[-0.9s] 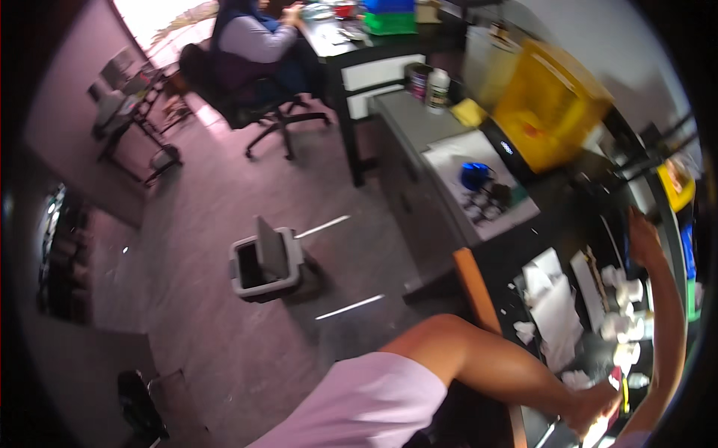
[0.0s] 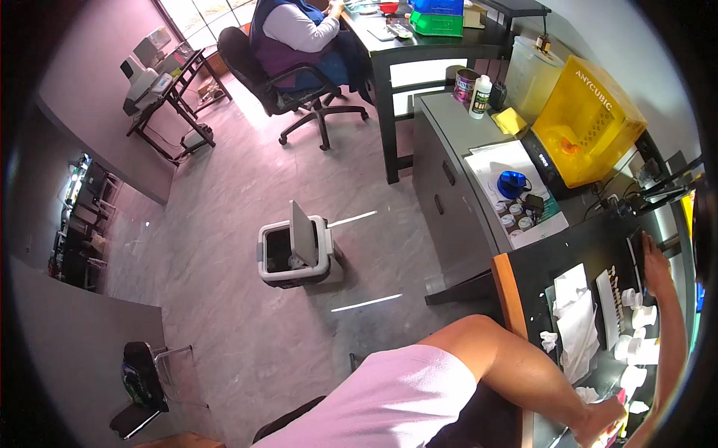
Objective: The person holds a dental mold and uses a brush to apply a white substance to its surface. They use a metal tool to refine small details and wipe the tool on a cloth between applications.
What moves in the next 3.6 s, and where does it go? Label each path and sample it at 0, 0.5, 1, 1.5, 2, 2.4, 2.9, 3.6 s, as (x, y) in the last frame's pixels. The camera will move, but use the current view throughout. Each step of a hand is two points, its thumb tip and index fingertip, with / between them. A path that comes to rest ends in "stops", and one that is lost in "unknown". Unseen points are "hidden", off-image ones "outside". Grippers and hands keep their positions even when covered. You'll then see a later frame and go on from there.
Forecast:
small cream dental mold: hidden hidden hidden hidden (603, 419) (599, 421) (564, 427) (543, 409)
left hand: (604, 446)/(614, 435) (606, 446)/(618, 436) outside/(603, 431) (581, 437)/(595, 427) (589, 434)/(612, 412) (589, 427)/(616, 409) (554, 435)/(579, 414) (534, 416)/(553, 393)
right hand: (655, 274)/(649, 231) (661, 271)/(653, 228) (665, 307)/(663, 253) unknown

